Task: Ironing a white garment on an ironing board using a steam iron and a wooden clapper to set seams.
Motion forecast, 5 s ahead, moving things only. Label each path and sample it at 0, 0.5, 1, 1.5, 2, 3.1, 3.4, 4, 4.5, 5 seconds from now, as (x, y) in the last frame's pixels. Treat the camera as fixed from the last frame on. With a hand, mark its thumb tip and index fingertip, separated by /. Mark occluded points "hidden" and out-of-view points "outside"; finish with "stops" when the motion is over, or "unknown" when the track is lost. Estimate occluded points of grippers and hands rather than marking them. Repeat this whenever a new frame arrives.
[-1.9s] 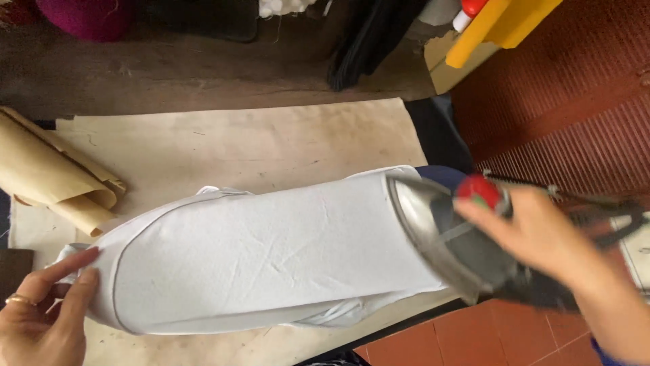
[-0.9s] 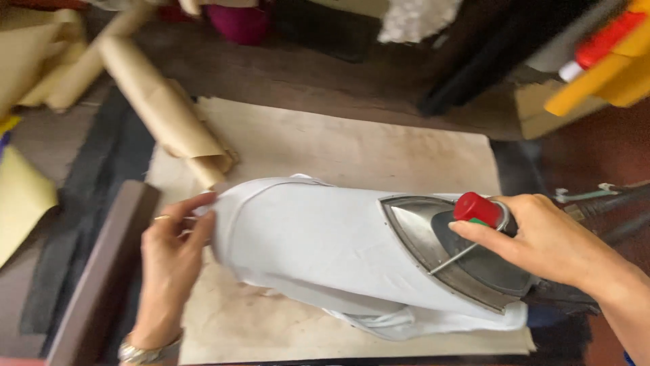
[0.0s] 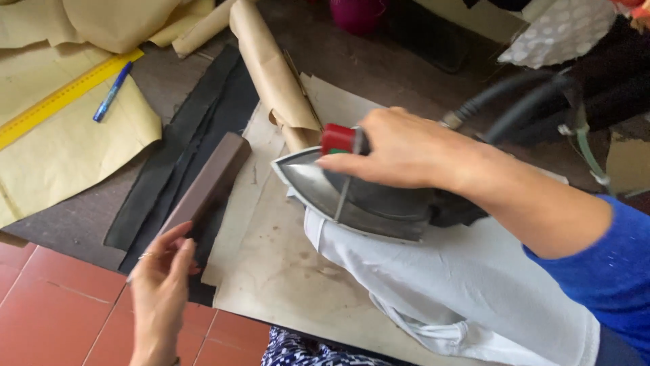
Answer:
steam iron with red knob: (368, 198) (427, 236) (556, 312) (644, 328) (632, 201) (529, 183) stops
wooden clapper: (193, 208) (205, 205) (195, 204) (273, 176) (604, 260) (228, 235) (323, 201) stops
white garment: (437, 274) (437, 274) (437, 274) (437, 274) (437, 274) (437, 274) (451, 261) (451, 246) (424, 247) (429, 260)
left hand: (188, 242)/(191, 226) (178, 242)/(178, 223) (222, 205)/(190, 184) (264, 215)/(252, 157) (552, 283)/(601, 262) (228, 210)/(213, 189) (309, 222)/(309, 236) (362, 139)/(353, 156) (312, 192)/(300, 177) (326, 202)/(329, 199)
right hand: (317, 162)/(385, 165) (396, 225)/(458, 234) (562, 306)/(584, 315) outside (636, 156)/outside (599, 259)/(598, 267) (589, 262)/(588, 267) (613, 228)/(612, 232) (520, 354)/(509, 365) outside

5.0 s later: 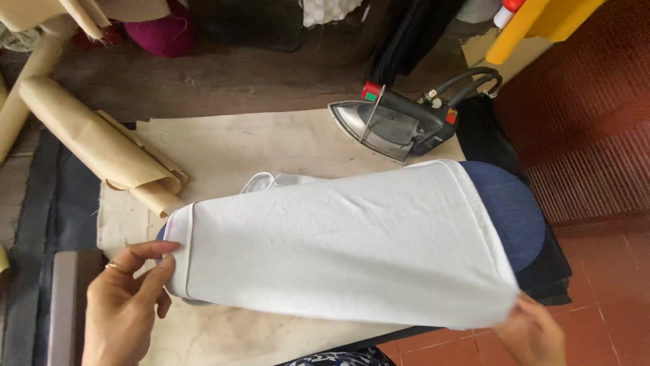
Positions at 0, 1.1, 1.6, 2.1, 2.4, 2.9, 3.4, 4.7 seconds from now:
steam iron with red knob: (391, 126) (392, 117) (515, 110) (505, 239) (481, 159) (491, 204) (352, 205) (411, 213)
wooden clapper: (71, 315) (71, 315) (71, 315) (71, 315) (71, 315) (71, 315) (71, 315) (58, 288)
white garment: (330, 244) (317, 238) stops
right hand: (519, 302)/(500, 281) (365, 90)/(383, 100) (502, 67)/(524, 90) (499, 224)/(513, 228) (459, 115)/(496, 133) (486, 172)/(526, 192) (322, 198)/(371, 191) (381, 209)/(431, 205)

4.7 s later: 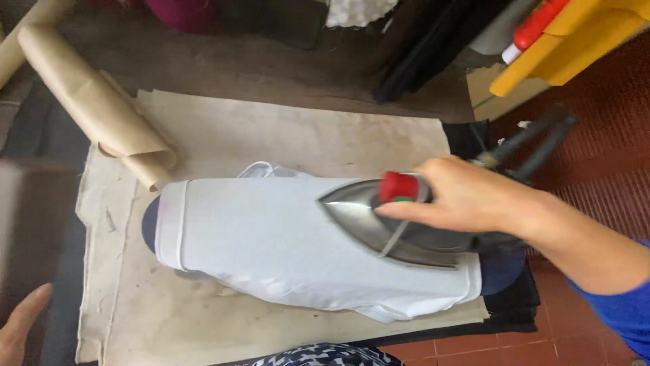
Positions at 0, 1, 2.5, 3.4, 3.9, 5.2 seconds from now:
steam iron with red knob: (408, 222) (440, 122) (395, 132) (395, 132) (395, 132) (499, 222)
wooden clapper: (25, 249) (382, 202) (29, 300) stops
white garment: (310, 244) (310, 244) (327, 241) (330, 231) (317, 227) (310, 234)
left hand: (53, 293)/(51, 271) (394, 221)/(402, 183) (173, 280)/(171, 283) (164, 197)/(157, 180) (152, 202)/(147, 188) (148, 211)/(144, 196)
right hand: (381, 213)/(431, 216) (414, 85)/(448, 98) (460, 201)/(462, 206) (488, 233)/(491, 251) (477, 149)/(478, 140) (508, 215)/(505, 207)

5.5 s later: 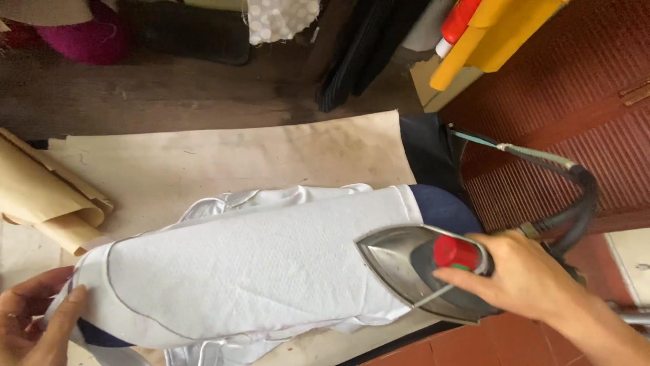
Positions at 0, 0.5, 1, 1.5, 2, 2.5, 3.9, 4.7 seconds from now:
steam iron with red knob: (445, 271) (411, 182) (397, 243) (126, 316) outside outside (409, 259) (386, 138)
wooden clapper: outside outside outside outside outside outside (3, 332) (267, 201)
white garment: (254, 266) (254, 266) (254, 266) (254, 266) (266, 317) (276, 331) (286, 269) (286, 269)
left hand: (84, 290)/(70, 273) (79, 296)/(66, 280) (70, 299)/(60, 278) outside/(11, 344) outside outside outside (272, 217)/(288, 168)
right hand: (440, 273)/(457, 271) (391, 141)/(445, 156) (397, 223)/(431, 229) (164, 257)/(236, 245) outside/(67, 253) (64, 344)/(157, 314) (390, 238)/(420, 236) (344, 120)/(384, 132)

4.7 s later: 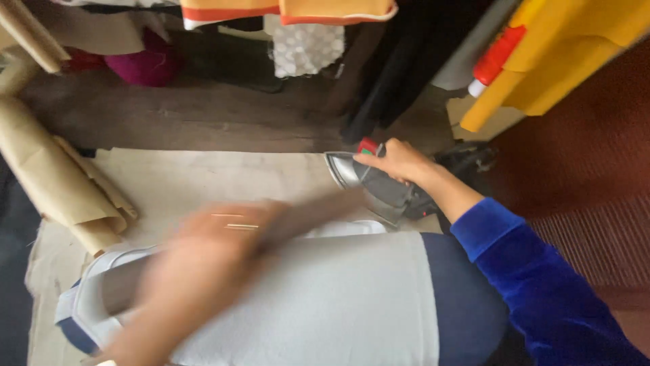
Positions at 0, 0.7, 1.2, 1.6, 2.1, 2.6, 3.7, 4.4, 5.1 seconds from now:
steam iron with red knob: (384, 187) (358, 212) (358, 212) (358, 212) (358, 212) (358, 212) (358, 212) (366, 196) (410, 207)
wooden clapper: (239, 247) outside stops
white garment: (284, 300) (284, 300) (274, 306) (274, 271) (278, 300) (292, 323) (292, 307) (266, 314) (259, 320)
left hand: (255, 255)/(278, 208) outside/(4, 364) outside (107, 253)/(118, 267) outside/(104, 346) outside (106, 261)/(105, 267) (74, 296)/(79, 276) (85, 285)/(88, 264)
right hand: (353, 158)/(393, 174) (427, 258)/(432, 267) (417, 277)/(423, 281) (418, 201)/(421, 201) outside outside (407, 235)/(413, 240) (365, 177)/(381, 169) (417, 144)/(443, 175)

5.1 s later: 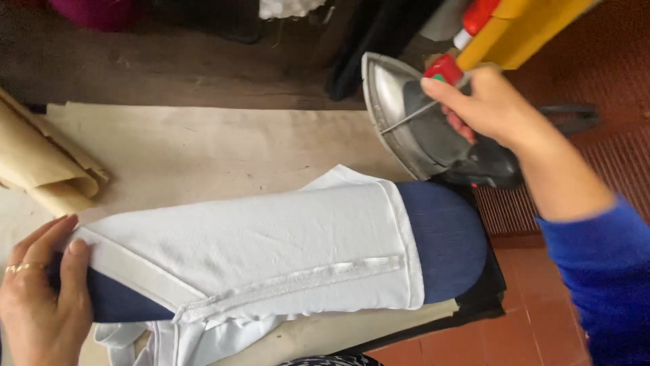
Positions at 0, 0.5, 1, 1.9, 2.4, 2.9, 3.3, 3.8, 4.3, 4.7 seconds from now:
steam iron with red knob: (442, 130) (449, 273) (414, 212) (443, 295) (150, 332) (65, 316) (196, 338) (461, 280) (432, 348) outside
left hand: (75, 244)/(73, 221) (119, 237)/(96, 208) (134, 235)/(121, 211) (89, 262)/(87, 236) outside outside outside/(39, 353) (176, 328)/(142, 324) (178, 324)/(161, 324) (172, 333)/(179, 311)
right hand: (425, 83)/(449, 114) (467, 233)/(491, 270) (408, 158)/(451, 197) (444, 233)/(461, 244) (231, 259)/(287, 237) outside/(111, 254) (245, 259)/(304, 235) (480, 213)/(495, 213) (446, 296)/(469, 286) (377, 324)/(408, 304)

